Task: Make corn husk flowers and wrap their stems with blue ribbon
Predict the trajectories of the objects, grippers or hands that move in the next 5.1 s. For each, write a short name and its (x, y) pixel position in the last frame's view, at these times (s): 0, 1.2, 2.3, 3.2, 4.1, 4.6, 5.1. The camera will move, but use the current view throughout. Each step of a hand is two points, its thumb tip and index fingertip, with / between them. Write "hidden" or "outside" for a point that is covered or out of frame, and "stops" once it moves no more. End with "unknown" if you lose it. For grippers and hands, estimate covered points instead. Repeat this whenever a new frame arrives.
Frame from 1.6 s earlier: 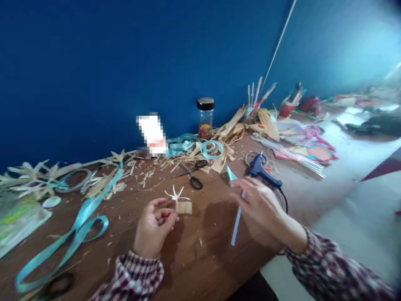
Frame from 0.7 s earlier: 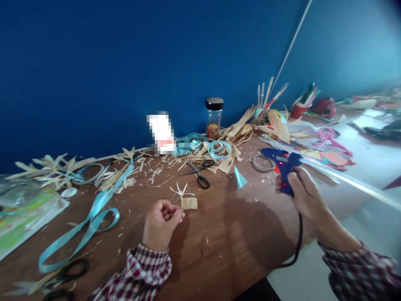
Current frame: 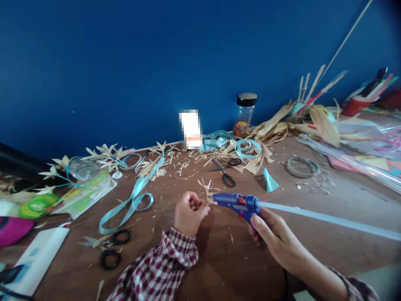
left hand: (209, 202)/(197, 203) (208, 200)/(195, 200) (207, 200)/(196, 197) stops
right hand: (250, 217)/(251, 231) (247, 215)/(248, 226) (246, 214)/(248, 226) (240, 217)/(243, 218) (239, 218)/(243, 223) (239, 217)/(242, 219) (239, 217)/(243, 219)

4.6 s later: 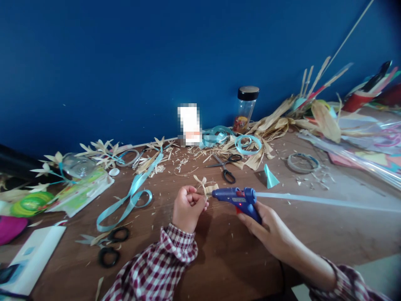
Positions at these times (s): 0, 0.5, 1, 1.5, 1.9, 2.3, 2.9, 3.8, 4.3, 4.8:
right hand: (240, 213)/(243, 216) (240, 214)/(244, 215) (242, 214)/(245, 217) (242, 214)/(238, 212) (246, 207)/(239, 214) (243, 206)/(241, 216) stops

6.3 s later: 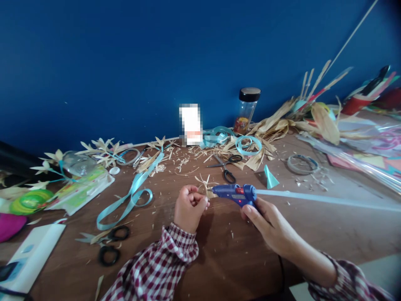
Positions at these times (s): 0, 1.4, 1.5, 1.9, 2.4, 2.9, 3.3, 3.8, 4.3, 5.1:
blue hot glue gun: (239, 195) (307, 170) (306, 172) (308, 176) stops
corn husk flower: (205, 183) (202, 182) (202, 181) (212, 187) (215, 191) (216, 195) (220, 194) (222, 190) (221, 193) (222, 197)
left hand: (208, 197)/(197, 191) (209, 194)/(195, 189) (208, 194)/(195, 189) (216, 204)/(202, 195) (218, 207)/(205, 197) (222, 212)/(209, 197) (220, 207)/(210, 199) (225, 212)/(213, 202) (213, 200)/(206, 207) (218, 201)/(214, 207)
right hand: (245, 206)/(246, 217) (313, 182)/(318, 172) (312, 182)/(319, 170) (228, 203)/(224, 210) (217, 202)/(215, 208) (216, 205)/(217, 211) (220, 198)/(220, 202) (223, 194)/(222, 197) (220, 197)/(221, 203) (223, 199)/(223, 204)

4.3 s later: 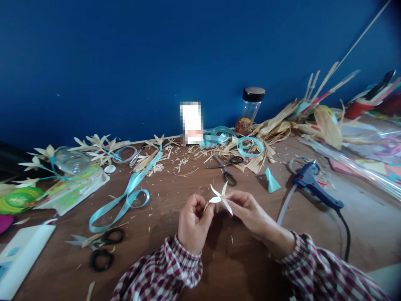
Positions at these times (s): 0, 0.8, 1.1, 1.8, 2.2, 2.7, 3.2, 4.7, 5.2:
corn husk flower: (222, 197) (223, 201) (223, 204) (226, 209) (226, 209) (224, 200) (221, 201) (215, 195) (219, 196)
left hand: (213, 204)/(206, 211) (219, 205)/(214, 211) (223, 207)/(215, 213) (231, 216)/(228, 220) (229, 215)/(224, 210) (225, 212)/(221, 210) (223, 212)/(225, 215) (217, 207)/(215, 209) (222, 206)/(220, 207)
right hand: (222, 201)/(221, 208) (224, 204)/(224, 209) (226, 204)/(223, 210) (228, 212)/(227, 222) (229, 213)/(225, 221) (226, 203)/(223, 206) (225, 205)/(223, 207) (219, 205)/(216, 205) (220, 199)/(223, 204)

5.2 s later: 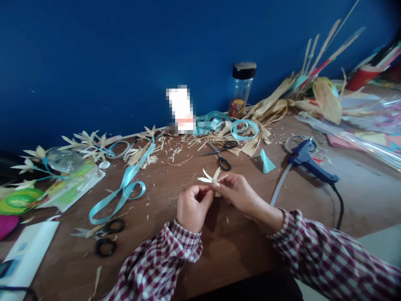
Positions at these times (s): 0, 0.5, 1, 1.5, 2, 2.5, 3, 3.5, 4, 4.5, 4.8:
corn husk flower: (212, 181) (214, 182) (208, 181) (210, 184) (210, 183) (209, 181) (204, 178) (198, 174) (201, 172) (198, 178) (200, 181)
small corn husk scrap: hidden hidden hidden hidden hidden hidden (212, 186) (213, 191) (220, 177) stops
left hand: (215, 190)/(214, 192) (216, 192)/(217, 192) (213, 190)/(213, 193) (212, 194)/(214, 198) (213, 191)/(214, 190) (212, 189)/(213, 188) (210, 189)/(207, 184) (205, 187)/(204, 183) (206, 185)/(204, 179) (206, 185)/(203, 183) (209, 189)/(206, 186)
right hand: (212, 184)/(216, 189) (213, 184)/(217, 190) (212, 184)/(211, 189) (212, 190)/(213, 192) (215, 188)/(215, 192) (213, 187)/(214, 191) (211, 189)/(215, 193) (213, 192)/(217, 198) (221, 179)/(218, 171) (223, 181)/(220, 175) (211, 192)/(211, 192)

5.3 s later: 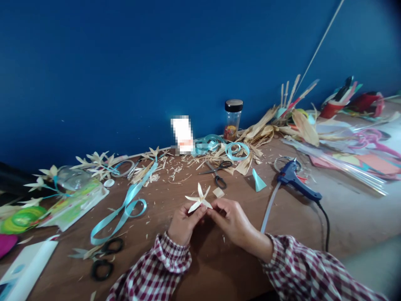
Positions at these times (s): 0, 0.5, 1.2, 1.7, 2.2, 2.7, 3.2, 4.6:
left hand: (206, 208)/(207, 206) (204, 211)/(203, 216) (204, 211)/(201, 215) (205, 210)/(202, 212) (205, 207)/(203, 212) (204, 206)/(203, 211) (202, 203)/(204, 206) (204, 205)/(204, 212)
right hand: (208, 211)/(210, 219) (204, 213)/(205, 225) (204, 214)/(204, 224) (206, 213)/(207, 223) (204, 211)/(207, 222) (204, 210)/(208, 222) (207, 205)/(206, 211) (225, 191)/(227, 204)

